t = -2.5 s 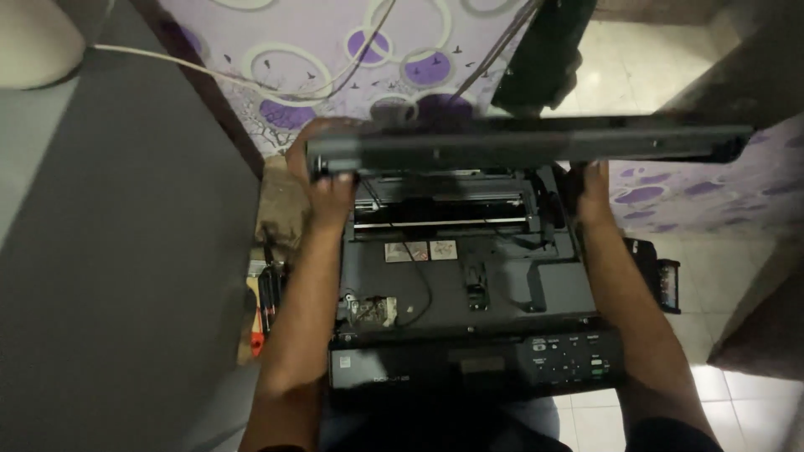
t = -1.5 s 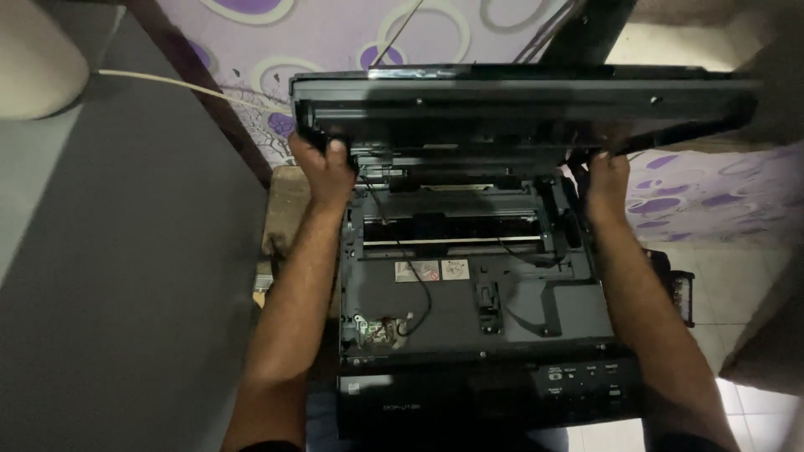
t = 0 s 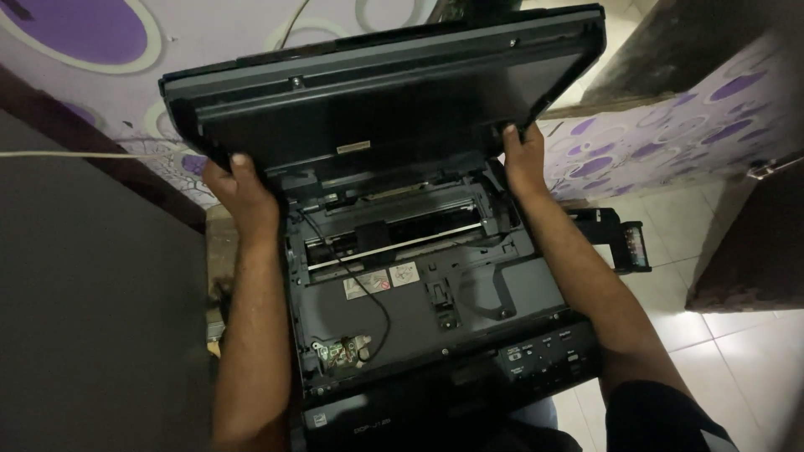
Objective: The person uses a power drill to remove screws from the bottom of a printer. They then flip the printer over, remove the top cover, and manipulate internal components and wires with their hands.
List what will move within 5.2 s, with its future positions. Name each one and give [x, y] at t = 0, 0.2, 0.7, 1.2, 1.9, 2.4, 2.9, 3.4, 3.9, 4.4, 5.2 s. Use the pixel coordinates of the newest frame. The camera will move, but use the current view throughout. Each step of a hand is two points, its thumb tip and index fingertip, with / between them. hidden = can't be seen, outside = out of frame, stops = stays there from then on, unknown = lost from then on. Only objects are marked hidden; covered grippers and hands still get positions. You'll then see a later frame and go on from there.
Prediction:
black printer scanner lid: [383, 103] [383, 97] [386, 100] [403, 91] [398, 159] stops
flat black ribbon cable: [467, 245] [467, 245] [467, 245] [467, 245] [467, 245] [467, 245] [467, 245] [467, 245] [467, 245] [476, 238] [455, 265]
left hand: [243, 156]/[247, 138] [241, 144]/[255, 145] [238, 128]/[242, 113] [313, 319]/[273, 278] [392, 395]/[356, 337] [386, 391]/[371, 349] [379, 383]/[372, 352] [417, 303]/[414, 264] [435, 239]/[427, 224] [465, 245]/[465, 228] [459, 264]/[445, 252]
right hand: [514, 124]/[507, 106] [511, 119]/[503, 105] [499, 123]/[503, 109] [493, 131]/[525, 110] [536, 371]/[551, 294] [484, 371]/[497, 294] [485, 371]/[498, 306] [482, 373]/[499, 317] [526, 314]/[531, 235] [509, 292]/[506, 236] [510, 291]/[505, 241]

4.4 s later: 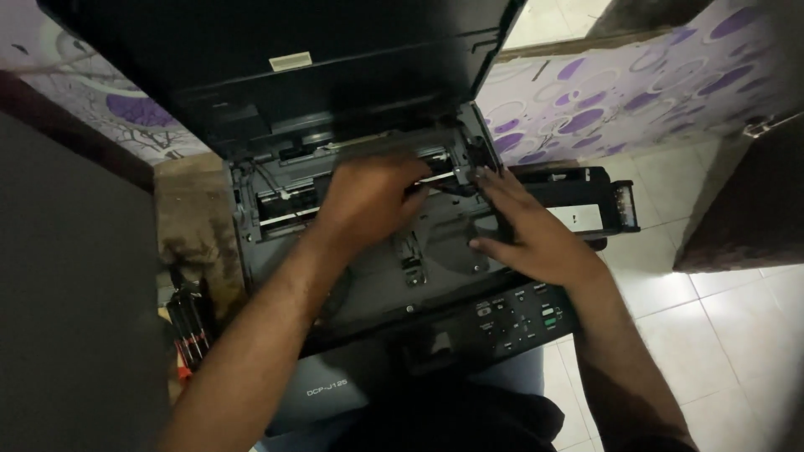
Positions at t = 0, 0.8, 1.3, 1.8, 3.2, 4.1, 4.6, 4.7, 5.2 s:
flat black ribbon cable: [440, 188] [419, 219] [419, 222] [417, 220] [401, 227] [396, 237] [399, 238] [400, 239] [403, 232]
left hand: [427, 194]/[427, 176] [419, 216]/[407, 205] [419, 217]/[409, 212] [419, 217]/[405, 204] [415, 210]/[405, 204] [390, 221]/[387, 211] [382, 230]/[384, 212] [376, 231]/[382, 208] [396, 238]/[393, 214]
right hand: [476, 247]/[473, 185] [478, 246]/[474, 192] [478, 242]/[476, 185] [479, 238]/[483, 199] [474, 242]/[468, 191] [476, 251]/[455, 197] [436, 268]/[412, 224] stops

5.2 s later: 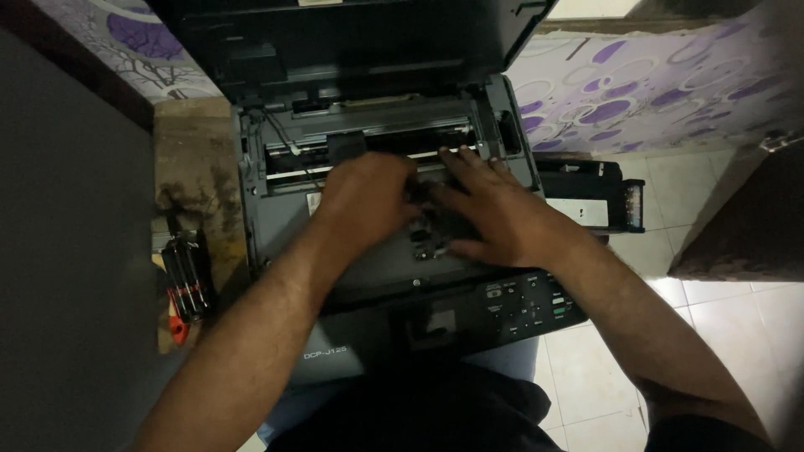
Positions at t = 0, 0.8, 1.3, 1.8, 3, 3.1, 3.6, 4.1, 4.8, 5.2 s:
left hand: [413, 208]/[412, 183] [413, 198]/[400, 181] [400, 209]/[408, 192] [401, 230]/[410, 194] [406, 223]/[416, 204] [409, 235]/[415, 211] [406, 228]/[402, 205] [420, 254]/[409, 205] [415, 239]/[412, 207] [405, 215]/[416, 192]
right hand: [451, 249]/[430, 193] [447, 250]/[429, 200] [444, 255]/[426, 196] [452, 278]/[453, 244] [465, 307]/[435, 255] [464, 303]/[438, 254] [465, 318]/[422, 256] [466, 310]/[429, 254] [460, 295]/[436, 239] [461, 296]/[430, 241]

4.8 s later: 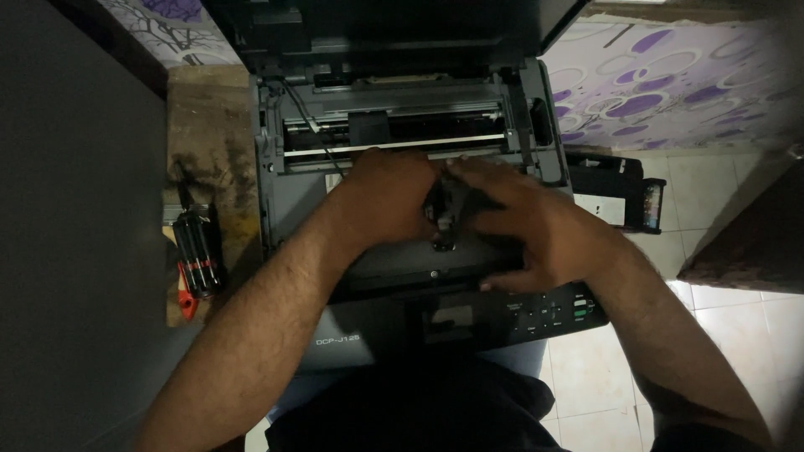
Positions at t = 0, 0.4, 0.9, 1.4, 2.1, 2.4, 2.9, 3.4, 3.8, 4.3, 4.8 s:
thin black cable with white connector: [329, 153] [329, 153] [329, 153] [329, 153] [329, 153] [329, 153] [329, 153] [329, 153] [317, 189] [267, 185] [274, 189]
flat black ribbon cable: [438, 201] [437, 197] [438, 199] [440, 202] [439, 202] [438, 204] [461, 200] stops
left hand: [434, 228]/[433, 195] [427, 203]/[439, 179] [427, 205]/[436, 178] [433, 206]/[441, 161] [434, 204]/[441, 157] [438, 205]/[436, 162] [432, 185]/[425, 137] [290, 175]/[282, 134] [304, 173]/[301, 146] [276, 176]/[282, 155] [249, 186]/[270, 160]
right hand: [481, 292]/[460, 231] [481, 292]/[453, 233] [482, 296]/[453, 233] [485, 296]/[455, 234] [484, 297]/[451, 229] [482, 296]/[459, 227] [495, 295]/[469, 223] [488, 271]/[480, 226] [482, 268]/[474, 228] [309, 253]/[283, 195] [339, 200]/[316, 172]

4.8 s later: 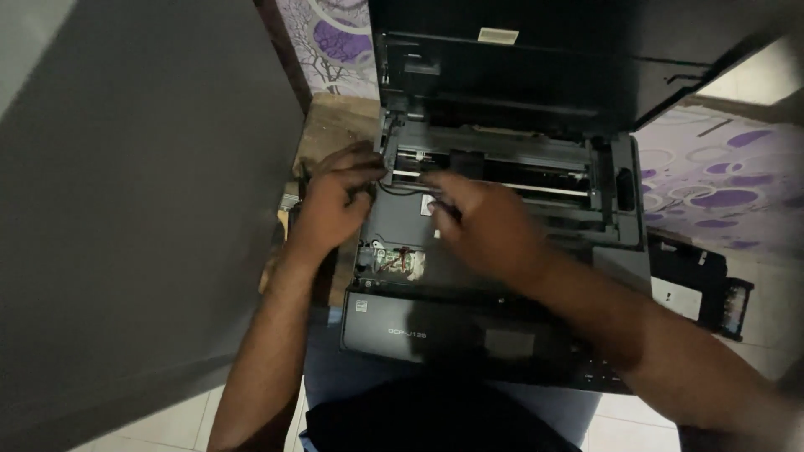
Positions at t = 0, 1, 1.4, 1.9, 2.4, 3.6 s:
thin black cable with white connector: [397, 192] [393, 213] stops
left hand: [365, 190]/[388, 173] [378, 180]/[377, 150] [376, 172]/[391, 145] [378, 166]/[392, 142] [381, 172]/[388, 136] [383, 180]/[396, 133]
right hand: [441, 213]/[427, 188] [417, 231]/[408, 223] [419, 239]/[409, 222] [428, 230]/[418, 212] [417, 238]/[409, 224] [432, 243]/[418, 224]

